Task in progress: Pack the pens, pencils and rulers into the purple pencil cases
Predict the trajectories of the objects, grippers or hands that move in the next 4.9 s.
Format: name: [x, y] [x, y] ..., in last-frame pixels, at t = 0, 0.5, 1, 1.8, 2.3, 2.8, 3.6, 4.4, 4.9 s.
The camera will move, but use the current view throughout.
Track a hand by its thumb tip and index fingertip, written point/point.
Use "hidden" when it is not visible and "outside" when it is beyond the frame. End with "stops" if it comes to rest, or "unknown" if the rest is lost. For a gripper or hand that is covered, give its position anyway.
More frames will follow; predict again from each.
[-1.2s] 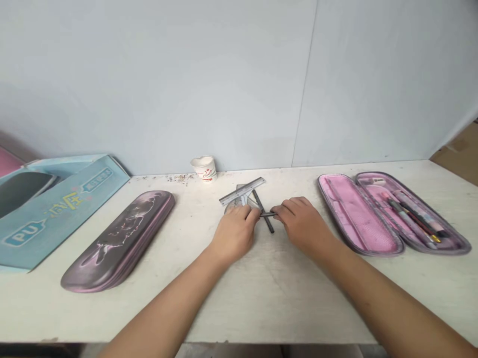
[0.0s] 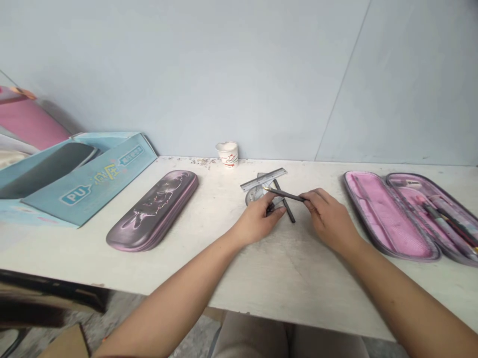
purple pencil case with pink lining: [415, 216] [415, 216] [415, 216] [414, 204] [421, 210] stops
black pen with silver tip: [286, 195] [295, 194] [289, 203] [465, 183] [443, 197] hidden hidden hidden hidden
black pen: [285, 202] [285, 202] [285, 202] [285, 202] [285, 202] [285, 202] [296, 197] [439, 204] hidden
left hand: [284, 210]/[286, 200] [270, 199]/[278, 195] [270, 207]/[281, 201] [417, 214]/[420, 191] [446, 224]/[442, 210] [319, 204]/[320, 190] [291, 216]/[296, 203] [432, 232]/[430, 214] [371, 219]/[367, 208]
right hand: [306, 205]/[297, 199] [321, 199]/[311, 192] [311, 208]/[297, 205] [477, 199]/[472, 199] [457, 211]/[457, 210] [424, 207]/[425, 202] [299, 209]/[304, 205] [443, 218]/[442, 217] [385, 208]/[386, 204]

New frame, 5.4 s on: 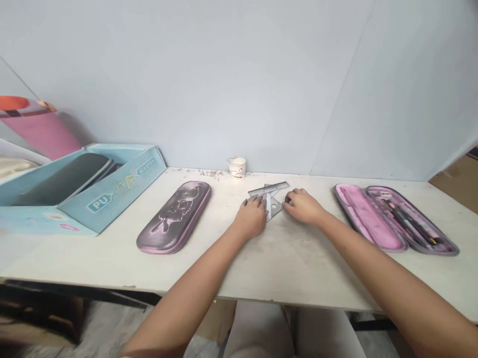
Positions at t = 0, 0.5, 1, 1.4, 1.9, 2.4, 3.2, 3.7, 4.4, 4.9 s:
clear straight ruler: [268, 188] [263, 191] [271, 184] [275, 186] [277, 187] [277, 187] [277, 187] [277, 187] [279, 188] [275, 184]
long clear set square: [269, 203] [269, 206] [271, 202] [274, 206] [265, 207] [285, 199] [367, 206] [358, 212] [361, 216] [361, 216]
small clear set square: [276, 207] [276, 212] [283, 209] [282, 209] [300, 205] stops
left hand: [267, 212]/[267, 201] [264, 215]/[265, 206] [269, 220]/[269, 215] [270, 214]/[271, 210] [261, 216]/[265, 203] [280, 208]/[281, 203] [365, 221]/[362, 207] [356, 227]/[360, 215] [282, 206]/[276, 194] [287, 207]/[282, 193]
right hand: [285, 203]/[287, 203] [273, 196]/[269, 192] [274, 193]/[272, 186] [275, 195]/[283, 195] [273, 215]/[271, 211] [298, 206]/[292, 201] [372, 209]/[362, 206] [366, 211]/[364, 212] [292, 176]/[285, 180] [278, 188]/[275, 184]

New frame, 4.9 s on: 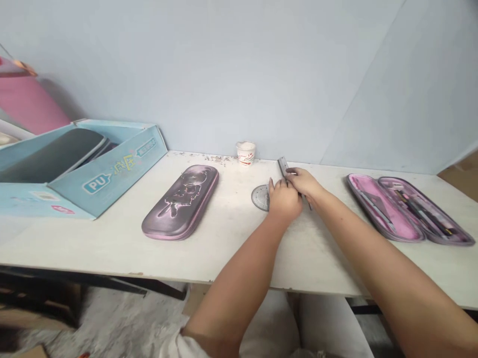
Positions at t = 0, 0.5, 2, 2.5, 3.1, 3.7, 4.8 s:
clear straight ruler: [285, 171] [347, 169] [386, 204] stops
clear protractor: [261, 197] [261, 197] [261, 197] [277, 191] [298, 184] [362, 185] [366, 193]
small clear set square: [308, 203] [308, 203] [307, 187] [313, 189] [313, 189] [313, 189] [301, 185]
left hand: [299, 194]/[293, 180] [350, 210]/[353, 185] [295, 167]/[291, 167] [275, 171]/[262, 180] [314, 180]/[296, 165] [390, 202]/[381, 193] [284, 170]/[294, 178]
right hand: [289, 175]/[285, 171] [354, 184]/[352, 167] [306, 190]/[305, 189] [264, 206]/[262, 194] [313, 191]/[303, 184] [384, 192]/[379, 188] [317, 195]/[310, 188]

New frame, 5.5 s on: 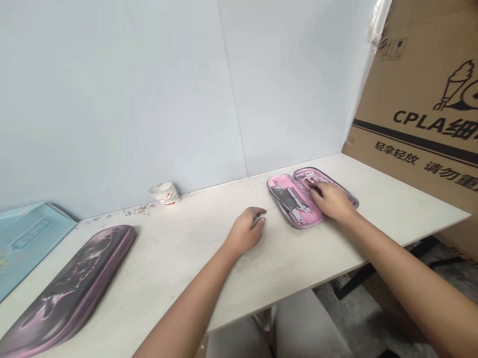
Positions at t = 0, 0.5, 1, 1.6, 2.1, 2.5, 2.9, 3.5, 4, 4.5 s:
purple pencil case with pink lining: [310, 196] [312, 194] [268, 221] [243, 217] [219, 214] [222, 214] [245, 220] [253, 229] [256, 225] [246, 223]
left hand: [264, 220]/[268, 214] [280, 207]/[287, 199] [264, 257]/[267, 238] [248, 214]/[236, 206] [205, 201]/[203, 210] [210, 201]/[206, 210] [255, 212]/[236, 210] [262, 210]/[250, 212] [236, 214]/[237, 215] [194, 220]/[213, 226]
right hand: [313, 191]/[310, 187] [347, 194]/[346, 190] [296, 195]/[286, 188] [278, 199]/[268, 198] [237, 224]/[242, 221] [252, 215]/[259, 222] [288, 203]/[297, 207] [256, 205]/[267, 210] [261, 205]/[268, 209] [258, 207]/[257, 199]

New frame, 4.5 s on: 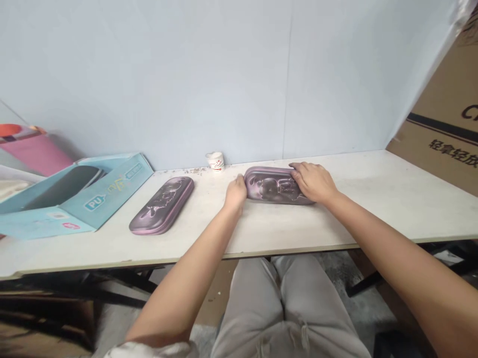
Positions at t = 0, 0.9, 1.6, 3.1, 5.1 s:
purple pencil case with pink lining: [279, 185] [336, 163] [253, 183] hidden [202, 191]
purple pencil case with cartoon lid: [163, 204] [163, 204] [163, 204] [178, 200] [293, 166]
left hand: [240, 173]/[251, 184] [310, 141]/[319, 139] [245, 192]/[243, 183] [188, 194]/[200, 189] unknown
right hand: [292, 172]/[290, 169] [363, 146]/[377, 119] [258, 189]/[265, 178] [205, 173]/[195, 173] [305, 166]/[302, 157]

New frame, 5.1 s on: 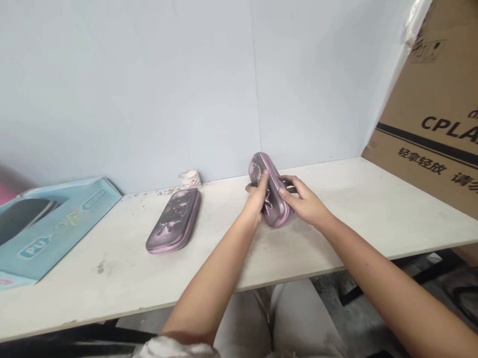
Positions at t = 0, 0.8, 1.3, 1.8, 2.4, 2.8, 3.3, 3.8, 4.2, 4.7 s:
purple pencil case with cartoon lid: [270, 190] [290, 195] [280, 165] [233, 191] [270, 162] [291, 157] [274, 168] [271, 182] [333, 252] [314, 196]
bunch of pens and rulers: hidden [300, 202] [277, 189] [253, 199] [230, 210] [232, 203] stops
right hand: [281, 192]/[279, 180] [317, 205]/[316, 187] [293, 166]/[282, 145] [239, 196]/[233, 180] [289, 159]/[282, 134] [322, 155]/[316, 139] [281, 190]/[273, 196] [309, 200]/[306, 206] [338, 192]/[342, 201] [317, 186]/[319, 182]

